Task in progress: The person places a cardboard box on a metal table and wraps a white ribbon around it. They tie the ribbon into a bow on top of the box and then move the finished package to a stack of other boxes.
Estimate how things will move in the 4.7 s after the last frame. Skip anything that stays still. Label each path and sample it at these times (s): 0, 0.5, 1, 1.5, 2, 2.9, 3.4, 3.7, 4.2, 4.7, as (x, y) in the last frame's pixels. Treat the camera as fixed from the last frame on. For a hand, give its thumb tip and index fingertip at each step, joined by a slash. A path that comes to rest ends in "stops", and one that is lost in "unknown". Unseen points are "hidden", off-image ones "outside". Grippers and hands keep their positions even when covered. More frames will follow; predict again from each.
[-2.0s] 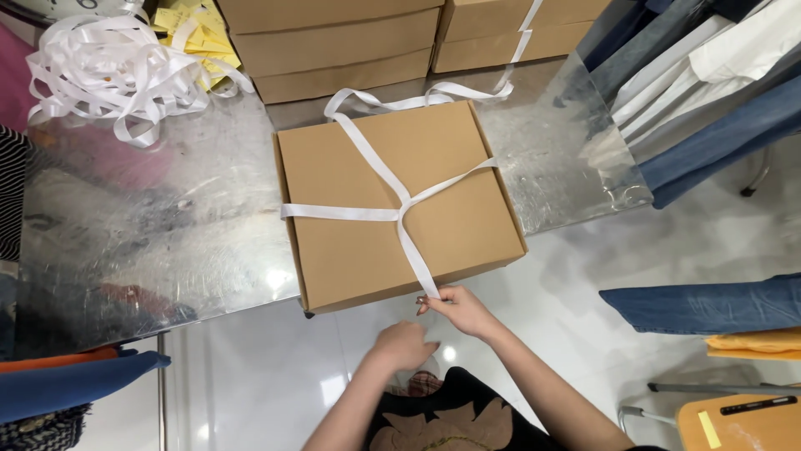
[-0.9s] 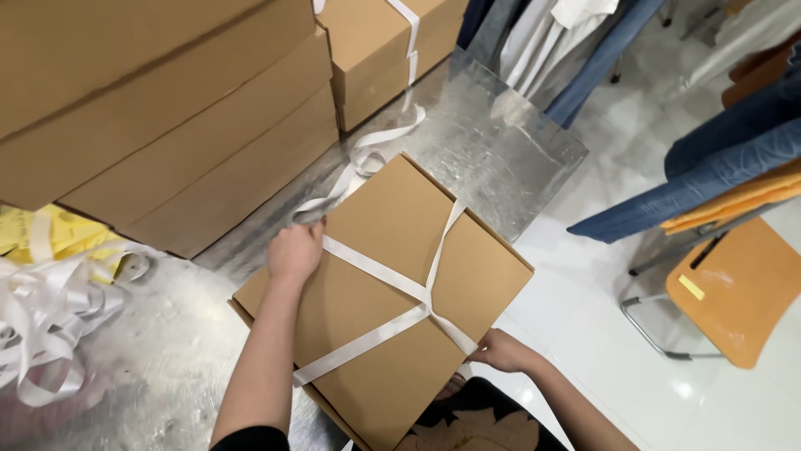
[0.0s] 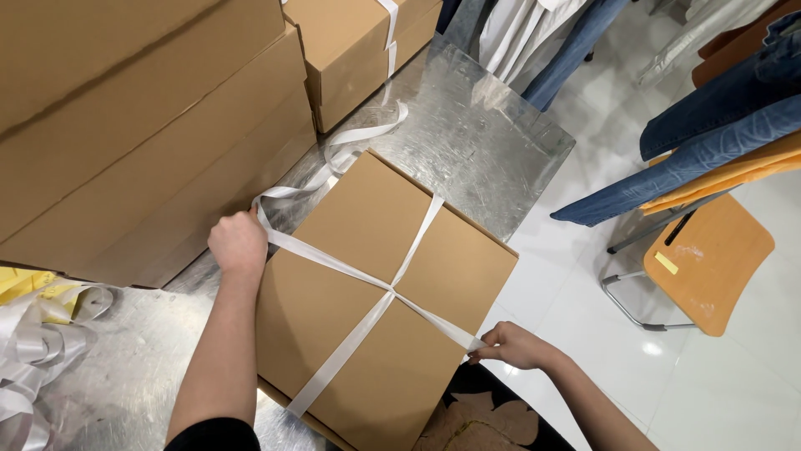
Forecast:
flat brown cardboard box: (378, 301) (378, 301) (378, 301) (378, 301) (376, 292) (385, 282) (389, 277) (390, 271) (394, 284) (403, 287)
long white satin ribbon: (392, 291) (379, 281) (373, 278) (399, 287) stops
left hand: (253, 210)/(248, 235) (244, 208)/(238, 228) (249, 214)/(240, 235) (198, 306)/(193, 296) (314, 441)/(278, 412) (308, 446)/(283, 420) outside/(247, 430) (281, 447)/(265, 405) (302, 426)/(270, 408) (303, 427)/(257, 412)
right hand: (475, 356)/(473, 366) (472, 347)/(470, 359) (463, 341)/(458, 350) (513, 312)/(506, 304) (461, 207)/(454, 182) (435, 188)/(433, 209) (426, 192)/(432, 214) (423, 192)/(429, 217) (417, 187)/(417, 208) (427, 169)/(421, 170)

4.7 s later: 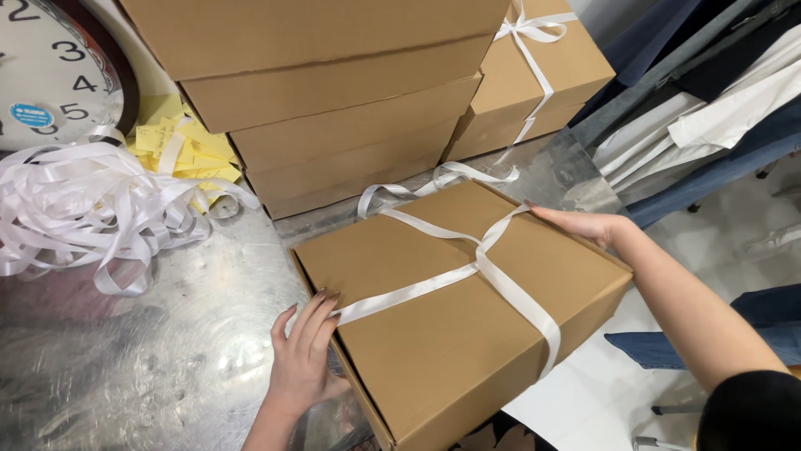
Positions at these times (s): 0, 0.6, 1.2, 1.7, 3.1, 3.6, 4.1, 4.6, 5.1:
flat brown cardboard box: (457, 307) (464, 297) (468, 256) (476, 207) (409, 102) (408, 98) (363, 137) (367, 186) (386, 224)
long white satin ribbon: (481, 256) (481, 256) (481, 256) (481, 256) (510, 212) (499, 208) (491, 223) (500, 255) (477, 272)
left hand: (355, 356)/(336, 319) (382, 348)/(347, 303) (390, 316)/(344, 263) (394, 300)/(326, 238) (402, 271)/(330, 220) (387, 258)/(320, 210) (347, 270)/(280, 229) (348, 305)/(276, 263) (355, 310)/(295, 284)
right hand: (535, 207)/(523, 211) (557, 185)/(536, 220) (540, 222)/(525, 230) (527, 251)/(515, 247) (432, 242)/(426, 214) (425, 243)/(422, 219) (538, 308)/(515, 289) (672, 351)/(637, 297) (740, 343)/(710, 313)

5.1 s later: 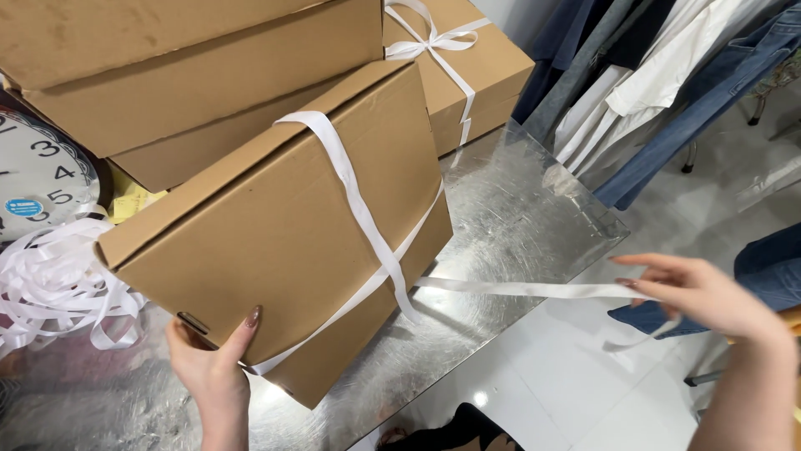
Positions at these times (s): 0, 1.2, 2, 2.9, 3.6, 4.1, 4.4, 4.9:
flat brown cardboard box: (294, 238) (344, 288) (380, 310) (400, 309) stops
long white satin ribbon: (393, 266) (422, 272) (445, 264) (445, 266) (426, 281) (419, 263) (412, 256) (415, 235)
left hand: (254, 312)/(205, 300) (280, 323)/(269, 329) (311, 317)/(317, 327) (417, 254)/(427, 255) (360, 206)/(379, 252) (313, 184)/(348, 225) (297, 165)/(325, 223) (307, 153)/(337, 219)
right hand: (631, 285)/(610, 263) (432, 299)/(453, 310) (456, 284)/(463, 297) (453, 253)/(456, 270) (416, 184)/(406, 182) (387, 170)/(367, 151) (362, 164)/(346, 148) (337, 135)/(325, 126)

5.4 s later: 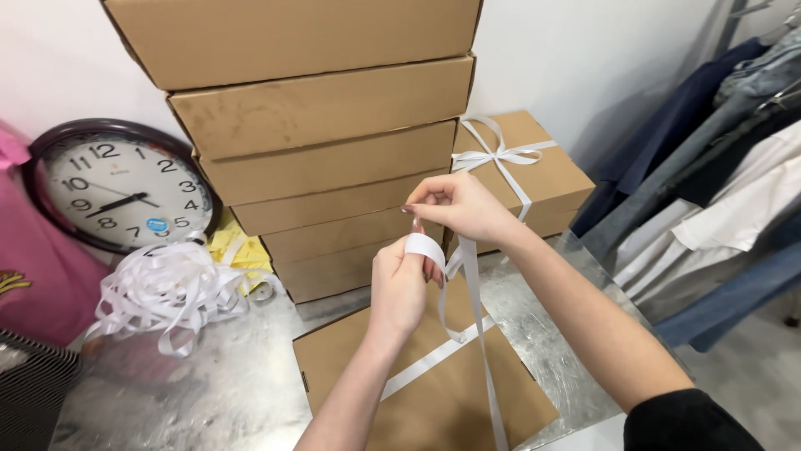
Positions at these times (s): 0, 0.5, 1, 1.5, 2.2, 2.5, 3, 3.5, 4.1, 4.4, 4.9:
long white satin ribbon: (463, 288) (464, 287) (451, 308) (461, 333) (443, 332) (428, 345) (432, 349) (424, 350) (427, 356) (435, 348) (411, 353)
left hand: (423, 226)/(433, 280) (451, 250)/(472, 263) (440, 271)/(476, 284) (447, 285)/(463, 313) (388, 335)/(393, 306) (360, 355)/(362, 347) (375, 335)/(381, 331) (378, 321)/(382, 320) (367, 324)/(375, 322) (370, 329)/(378, 324) (375, 330)/(382, 327)
right hand: (409, 214)/(399, 211) (387, 201)/(380, 201) (442, 229)/(425, 213) (462, 292)/(468, 299) (535, 256)/(540, 272) (518, 255)/(522, 266) (450, 295)/(445, 275) (437, 383)/(434, 357) (464, 343)/(462, 340) (451, 301)/(448, 300) (457, 327)/(456, 299)

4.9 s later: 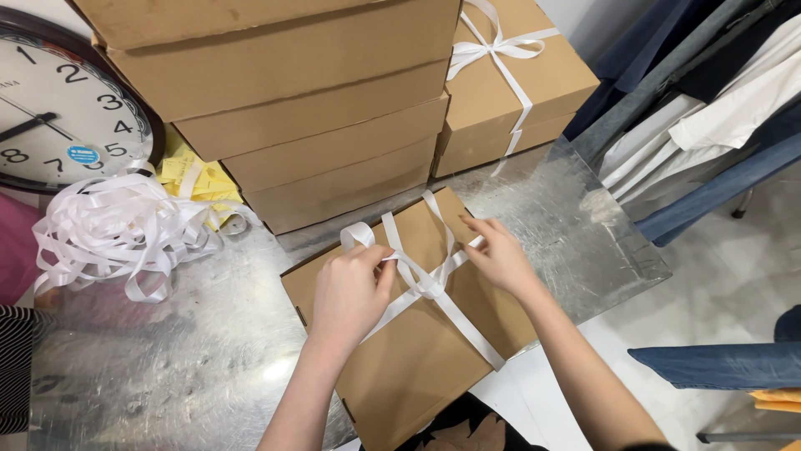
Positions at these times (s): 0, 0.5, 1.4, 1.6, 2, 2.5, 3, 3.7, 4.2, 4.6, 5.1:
left hand: (386, 264)/(393, 260) (385, 268)/(394, 263) (366, 288)/(372, 278) (361, 309)/(329, 265) (431, 332)/(422, 313) (428, 362)/(415, 379) (395, 374)/(390, 410) (373, 408)/outside (363, 409)/outside (347, 385)/(341, 388) (342, 335)/(296, 336)
right hand: (467, 251)/(463, 220) (420, 311)/(420, 302) (430, 294)/(433, 313) (428, 291)/(430, 309) (427, 299)/(429, 316) (433, 297)/(434, 316) (437, 269)/(430, 271) (444, 229)/(454, 247) (446, 228)/(458, 245) (494, 230)/(486, 221) (498, 251)/(485, 241)

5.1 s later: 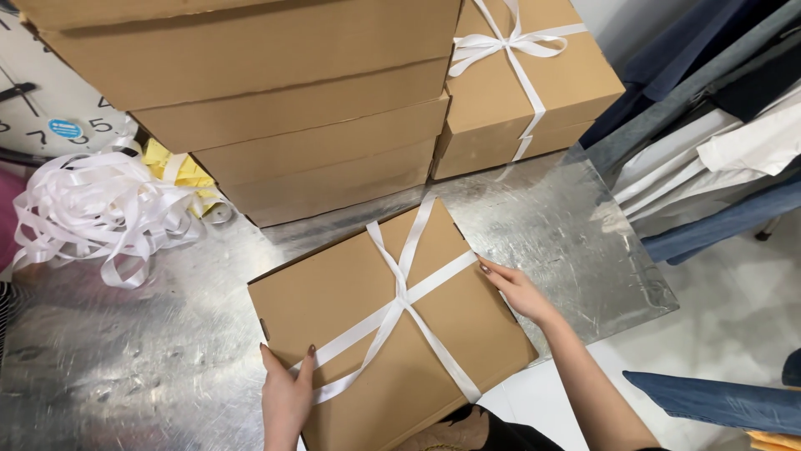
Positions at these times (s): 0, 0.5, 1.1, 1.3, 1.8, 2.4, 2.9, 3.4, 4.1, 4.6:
long white satin ribbon: (403, 298) (403, 299) (395, 293) (392, 290) (392, 289) (400, 286) (407, 278) (397, 279) (402, 290) (412, 299)
left hand: (309, 350)/(263, 344) (313, 346)/(267, 338) (306, 345)/(266, 331) (303, 347)/(255, 335) (364, 342)/(346, 351) (382, 385)/(379, 400) (388, 393)/(382, 416) (381, 395)/(366, 423) (400, 382)/(409, 403) (403, 344)/(414, 351)
right hand: (489, 272)/(477, 257) (495, 281)/(490, 272) (505, 307)/(497, 300) (501, 301)/(497, 306) (398, 237)/(415, 254) (411, 222)/(419, 230) (416, 211)/(421, 217) (418, 220)/(425, 228) (400, 327)/(386, 345) (410, 298)/(414, 309)

